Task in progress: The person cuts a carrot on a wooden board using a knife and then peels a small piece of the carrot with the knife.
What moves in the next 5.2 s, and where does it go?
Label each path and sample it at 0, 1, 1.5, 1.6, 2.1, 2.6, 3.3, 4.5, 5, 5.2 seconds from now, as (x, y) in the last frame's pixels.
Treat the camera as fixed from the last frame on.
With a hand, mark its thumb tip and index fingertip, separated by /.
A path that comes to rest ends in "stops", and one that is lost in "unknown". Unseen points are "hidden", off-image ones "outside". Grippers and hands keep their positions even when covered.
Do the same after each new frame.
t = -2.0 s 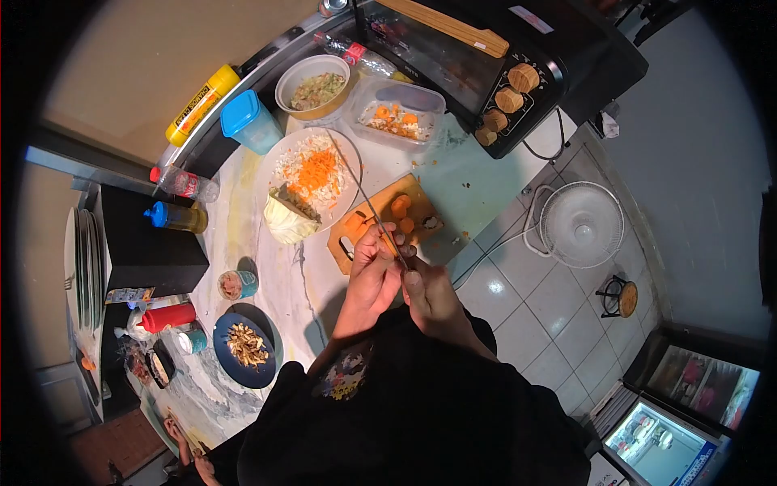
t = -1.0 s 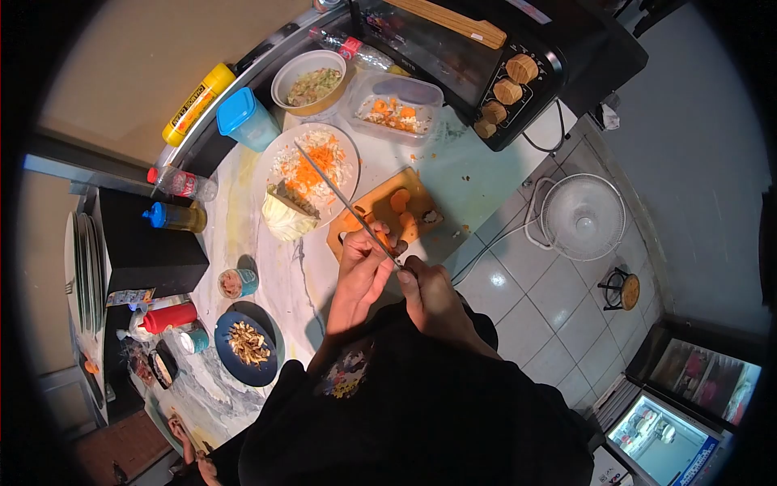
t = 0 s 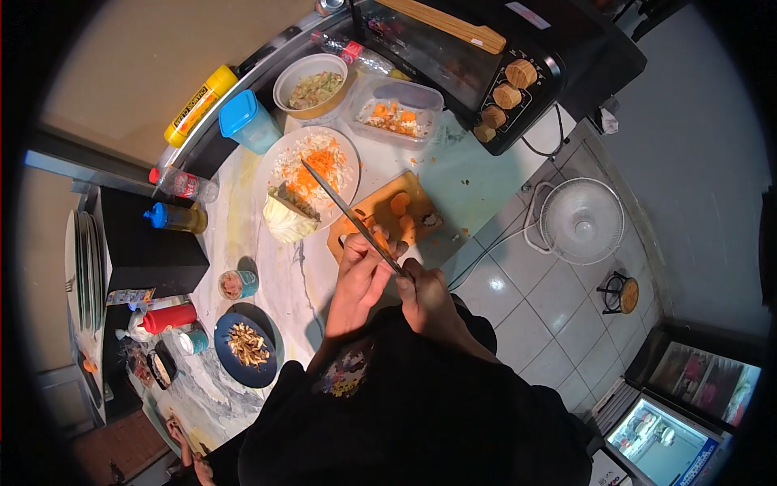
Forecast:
large kitchen knife: (362, 227) (376, 220) (387, 212) (388, 212) (382, 213) (398, 207) (409, 200) (404, 207) (396, 203) (410, 201)
small carrot piece: (380, 242) (385, 242) (383, 236) (384, 237) (380, 239) (388, 233) (390, 227) (389, 230) (386, 226) (393, 222)
left hand: (378, 244)/(382, 240) (376, 241)/(385, 229) (380, 235)/(392, 223) (365, 227)/(387, 218) (380, 232)/(385, 225) (371, 229)/(391, 224) (380, 214)/(402, 207) (378, 229)/(396, 217) (385, 221)/(389, 212) (382, 212)/(400, 201)
right hand: (393, 279)/(394, 263) (407, 273)/(407, 292) (405, 269)/(406, 290) (406, 268)/(404, 288) (411, 268)/(411, 294) (415, 264)/(412, 292) (417, 257)/(413, 295) (419, 263)/(415, 299) (424, 259)/(420, 299) (424, 259)/(416, 296)

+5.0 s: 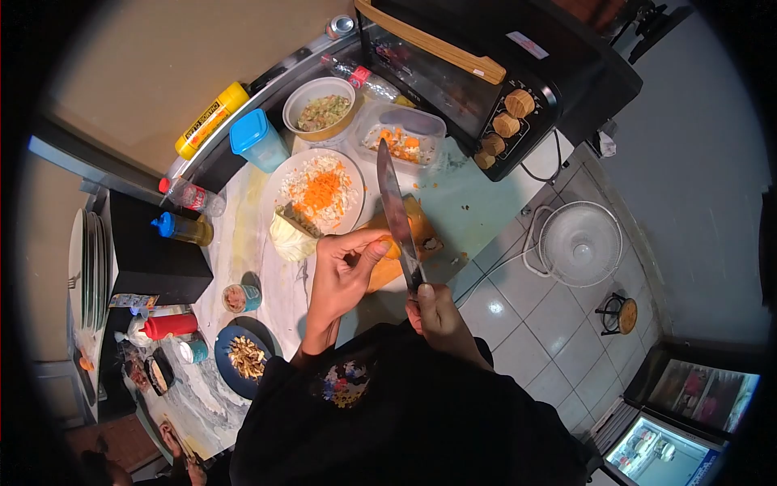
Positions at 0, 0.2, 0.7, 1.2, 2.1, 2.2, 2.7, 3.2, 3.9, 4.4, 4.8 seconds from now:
large kitchen knife: (399, 227) (412, 225) (403, 226) (396, 230) (408, 231) (406, 232) (416, 232) (415, 224) (412, 227) (409, 231) (404, 235)
small carrot piece: (390, 248) (396, 245) (391, 242) (388, 250) (393, 243) (391, 243) (401, 243) (400, 233) (398, 235) (393, 236) (387, 238)
left hand: (389, 243)/(392, 235) (387, 235)/(403, 225) (377, 240)/(399, 237) (386, 247)/(395, 241) (385, 237)/(393, 226) (384, 239)/(387, 226) (394, 239)/(403, 228) (386, 228)/(403, 216) (392, 232)/(397, 215) (386, 235)/(400, 220) (386, 232)/(389, 215)

